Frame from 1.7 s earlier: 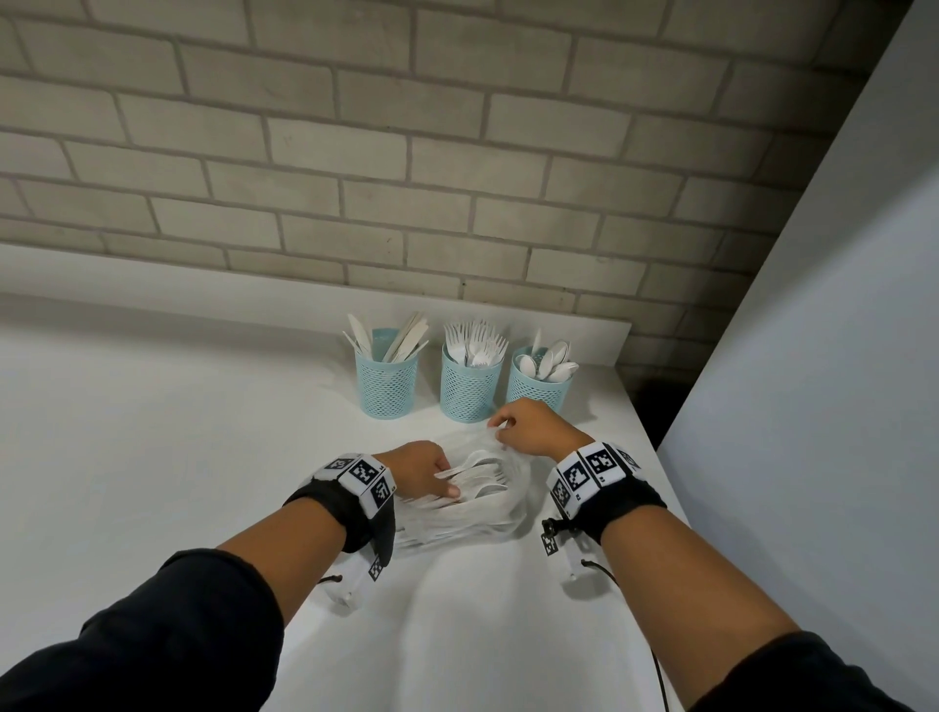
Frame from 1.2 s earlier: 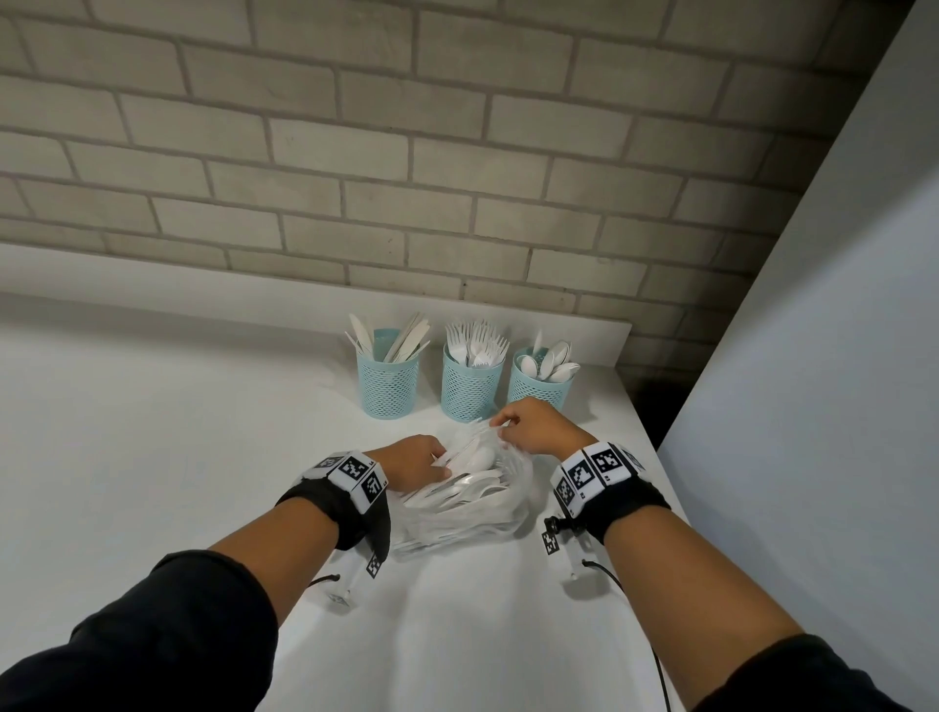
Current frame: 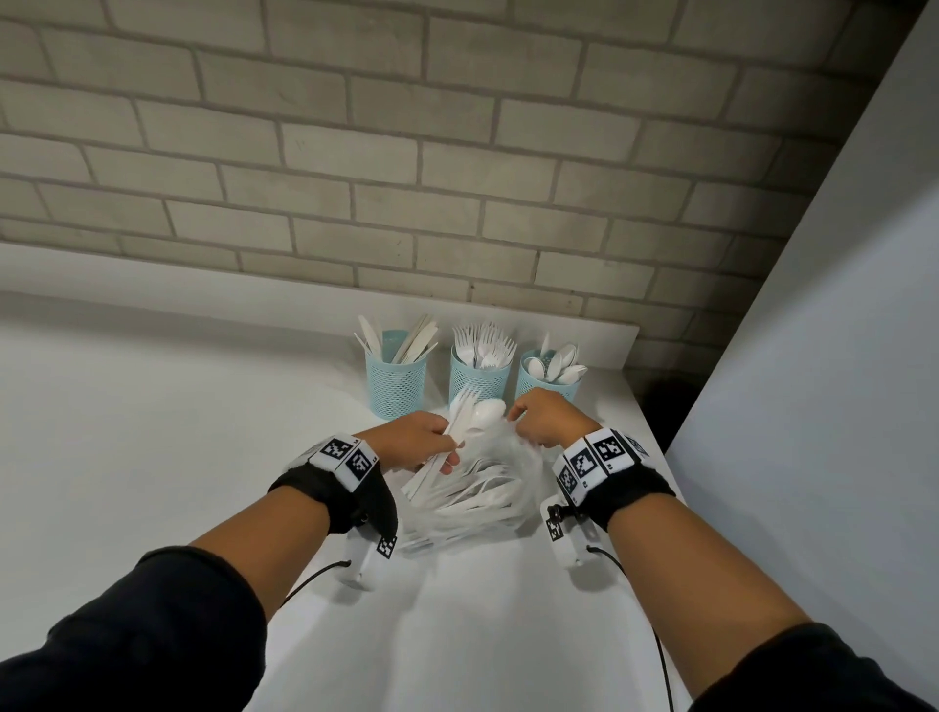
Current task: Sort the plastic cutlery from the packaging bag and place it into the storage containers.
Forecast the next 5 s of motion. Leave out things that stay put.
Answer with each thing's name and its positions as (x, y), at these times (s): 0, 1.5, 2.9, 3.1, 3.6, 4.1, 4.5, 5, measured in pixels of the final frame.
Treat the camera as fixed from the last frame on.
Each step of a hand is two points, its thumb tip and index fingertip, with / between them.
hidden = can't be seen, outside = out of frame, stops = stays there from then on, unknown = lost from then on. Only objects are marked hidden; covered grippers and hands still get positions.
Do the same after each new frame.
white plastic spoon: (458, 437) (498, 361) hidden hidden hidden hidden hidden hidden
white plastic knife: hidden hidden (475, 386) (466, 387) (441, 386) (438, 292) hidden hidden
white plastic fork: (445, 437) (445, 383) (470, 378) (460, 382) (429, 380) (380, 373) (385, 370) (478, 302)
left hand: (458, 443)/(460, 452) (454, 377)/(468, 383) (480, 378)/(495, 372) (473, 381)/(485, 379) (442, 368)/(454, 367) (384, 356)/(402, 357) (386, 359)/(407, 355) (461, 370)/(475, 377)
right hand: (528, 424)/(507, 421) (519, 328)/(540, 313) (547, 343)/(547, 329) (513, 324)/(516, 309) (447, 348)/(452, 339) (452, 259)/(459, 238) (415, 303)/(417, 306) (501, 253)/(488, 252)

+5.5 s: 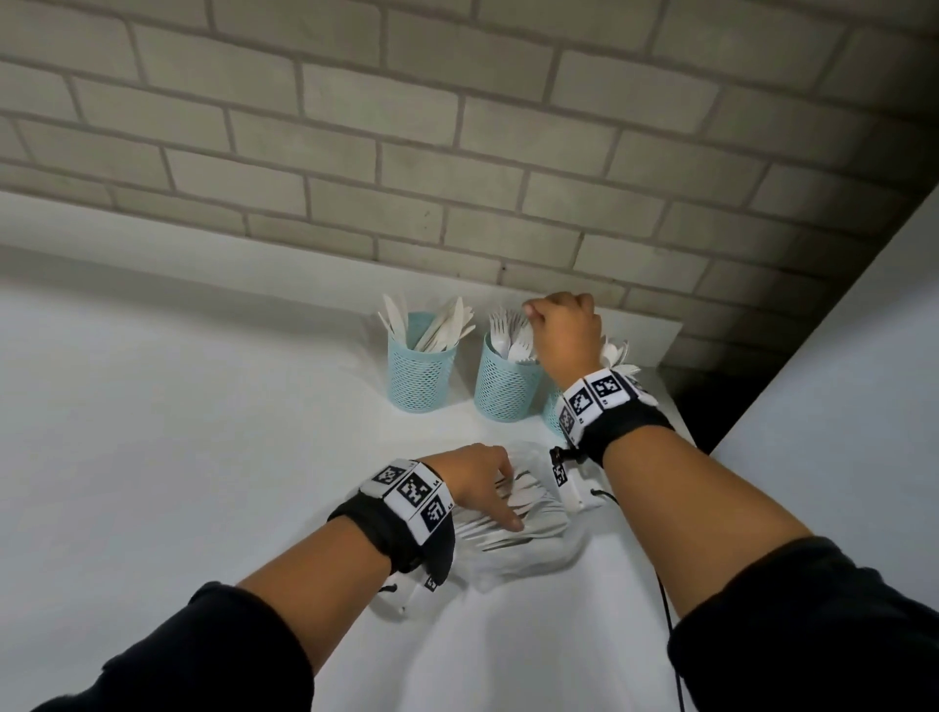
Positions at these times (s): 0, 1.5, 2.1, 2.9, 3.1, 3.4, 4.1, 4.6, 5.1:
clear plastic cutlery bag: (524, 523) (500, 518) (516, 507) stops
white plastic knife: hidden hidden (494, 424) (489, 380) (504, 301) (468, 298) hidden hidden hidden
white plastic fork: hidden hidden (482, 426) (457, 404) (437, 392) (413, 381) (463, 350) (573, 302) hidden
white plastic spoon: hidden (484, 467) (476, 428) (450, 404) (429, 390) (403, 382) (446, 366) (486, 379) (479, 388)
left hand: (521, 523)/(510, 473) (488, 485)/(477, 473) (504, 417)/(508, 416) (480, 390)/(494, 383) (455, 362)/(465, 366) (420, 347)/(438, 357) (467, 331)/(478, 336) (509, 351)/(520, 360) (485, 360)/(508, 371)
right hand: (533, 306)/(530, 306) (530, 456)/(499, 448) (528, 391)/(505, 385) (507, 322)/(503, 323) (539, 248)/(534, 246) (491, 251)/(487, 255) (463, 297)/(463, 326) (616, 252)/(605, 259) (531, 331)/(523, 321)

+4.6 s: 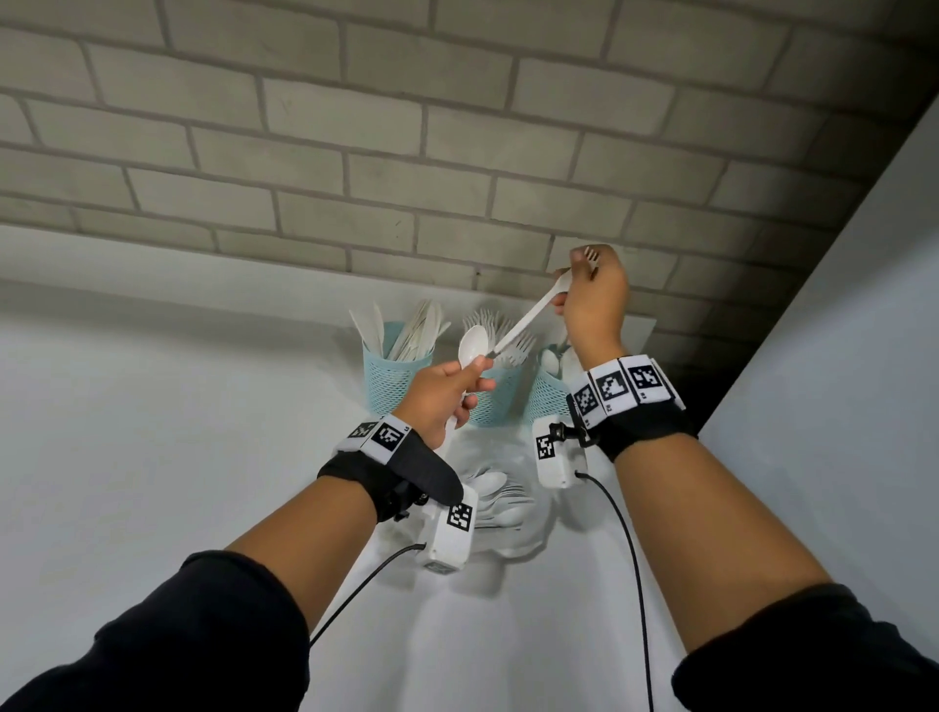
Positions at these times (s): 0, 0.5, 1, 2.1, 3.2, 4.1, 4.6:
clear plastic cutlery bag: (499, 499) (499, 499) (499, 499) (487, 508) (475, 503) stops
white plastic spoon: (461, 385) (455, 394) (496, 367) hidden hidden hidden hidden
left hand: (482, 356)/(494, 364) (459, 366)/(483, 376) (501, 354)/(521, 370) (476, 503)/(466, 458) (470, 489)/(459, 460) (472, 479)/(441, 470) (456, 477)/(455, 453)
right hand: (581, 253)/(571, 260) (505, 334)/(497, 325) (503, 310)/(496, 305) (523, 349)/(517, 354) (502, 425)/(505, 446) (507, 433)/(499, 434) (504, 430)/(495, 431)

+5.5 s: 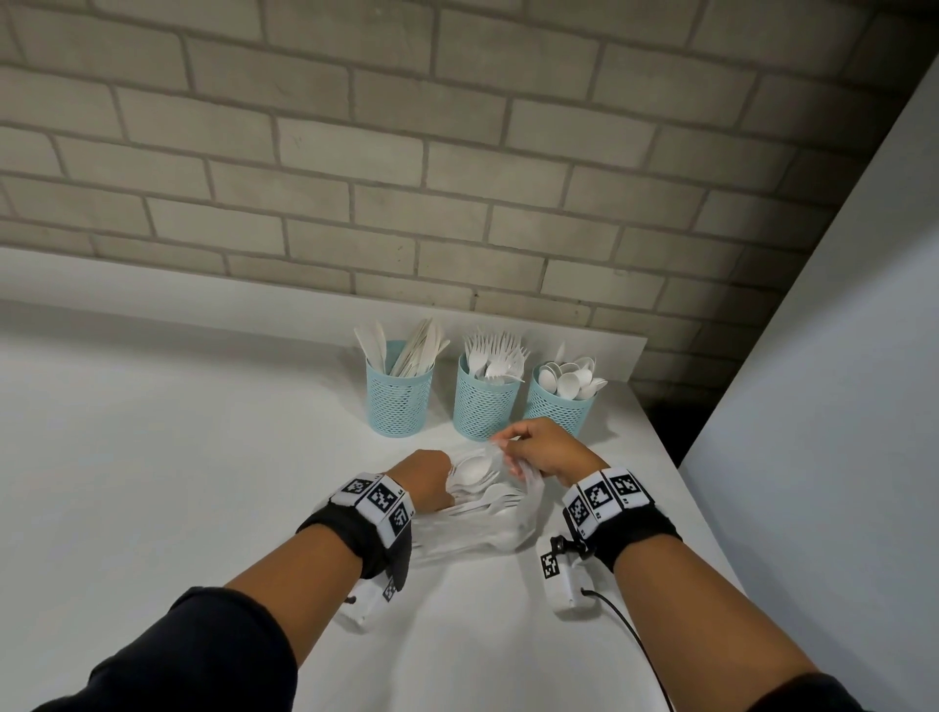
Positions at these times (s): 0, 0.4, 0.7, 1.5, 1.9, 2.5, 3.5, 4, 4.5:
white plastic knife: hidden hidden (458, 452) (455, 381) (443, 302) hidden hidden hidden hidden
bunch of white plastic forks: hidden hidden (448, 442) (422, 401) (394, 378) (420, 388) (460, 422) (464, 428) (477, 418)
white plastic spoon: (452, 482) (445, 473) (439, 443) (409, 404) (382, 382) (406, 393) (436, 421) (441, 427) (451, 427)
left hand: (458, 491)/(442, 475) (446, 486)/(432, 480) (456, 466)/(450, 454) (436, 380)/(444, 388) (392, 350)/(413, 362) (425, 370)/(437, 367) (459, 403)/(475, 405) (464, 417)/(476, 418) (470, 406)/(477, 411)
right hand: (499, 442)/(491, 443) (506, 441)/(494, 441) (515, 449)/(499, 444) (457, 336)/(461, 317) (475, 252)/(470, 254) (439, 326)/(430, 327) (465, 387)/(473, 370) (458, 389)/(473, 370) (469, 382)/(467, 377)

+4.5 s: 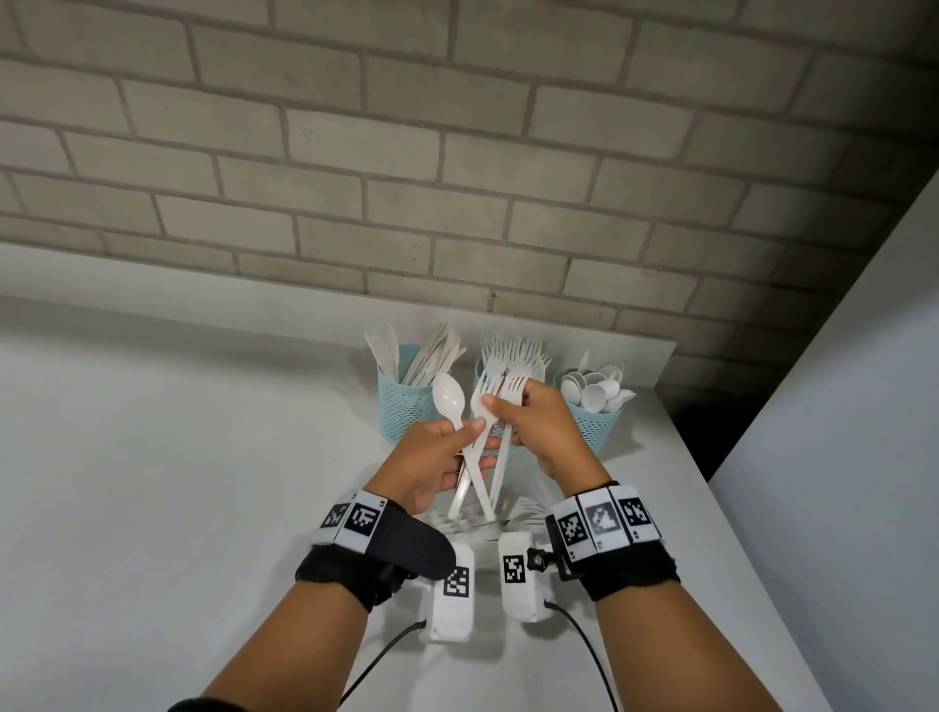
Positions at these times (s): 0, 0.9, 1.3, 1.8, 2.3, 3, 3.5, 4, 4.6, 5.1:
bunch of white plastic forks: (494, 433) (518, 359) (531, 332) (523, 346) (512, 351) hidden hidden hidden hidden hidden
white plastic spoon: (467, 443) (443, 437) (442, 440) (449, 445) (453, 445) (470, 424) (622, 333) hidden hidden hidden
left hand: (487, 422)/(495, 427) (462, 414)/(481, 421) (461, 415)/(479, 423) (462, 412)/(482, 423) (469, 416)/(487, 423) (478, 401)/(501, 408) (495, 488)/(486, 497) (489, 534)/(470, 489) (499, 531)/(470, 492) (503, 537)/(476, 514)
right hand: (486, 394)/(484, 389) (527, 322)/(529, 310) (544, 305)/(546, 279) (525, 308)/(542, 283) (508, 325)/(520, 307) (472, 338)/(473, 320) (654, 283)/(654, 271) (582, 349)/(576, 344) (527, 490)/(502, 471) (542, 473)/(516, 452)

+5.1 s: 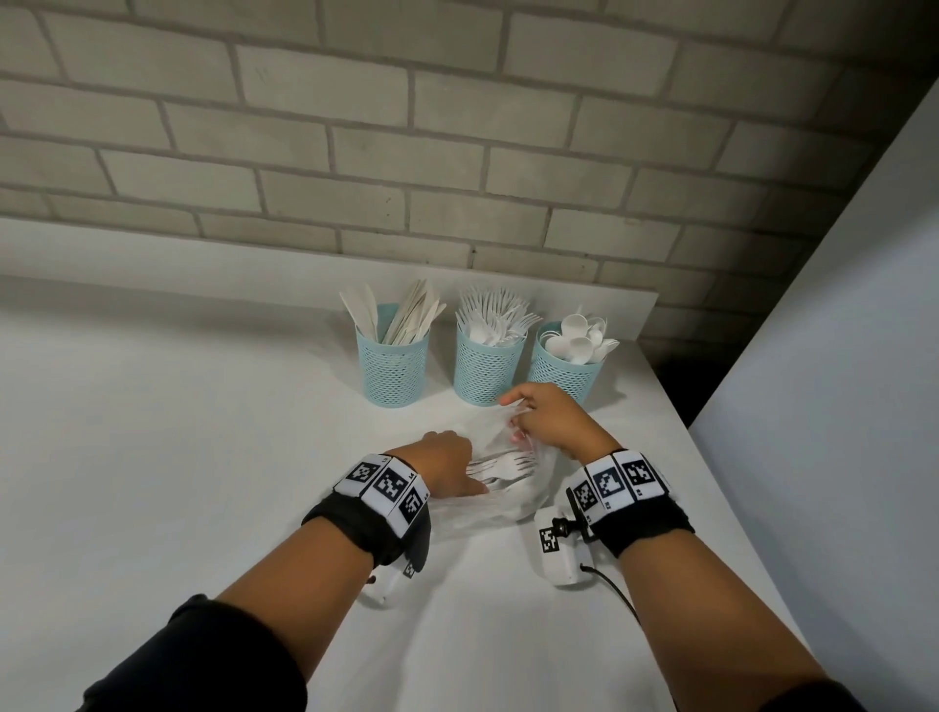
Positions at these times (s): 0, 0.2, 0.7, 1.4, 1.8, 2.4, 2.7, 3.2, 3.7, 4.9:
white plastic spoon: hidden hidden hidden (472, 414) (463, 368) (532, 322) (597, 281) hidden hidden hidden
white plastic fork: hidden hidden hidden (457, 411) (451, 377) (469, 390) (468, 379) (459, 377) (468, 378) hidden
pair of white plastic knives: hidden hidden hidden (447, 412) (439, 383) (456, 393) (455, 387) (452, 390) (455, 386) (438, 386)
left hand: (489, 488)/(462, 468) (485, 480)/(464, 459) (475, 464)/(450, 467) (467, 413)/(473, 424) (464, 367)/(477, 361) (482, 373)/(499, 372) (473, 356)/(494, 356) (463, 352)/(491, 355) (481, 356)/(488, 349) (446, 351)/(464, 341)
right hand: (526, 426)/(500, 407) (526, 427)/(504, 409) (522, 425)/(505, 410) (522, 426)/(498, 399) (475, 324)/(467, 325) (552, 281)/(558, 244) (624, 244)/(620, 213) (548, 312)/(560, 300) (472, 310)/(487, 281) (480, 274)/(475, 256)

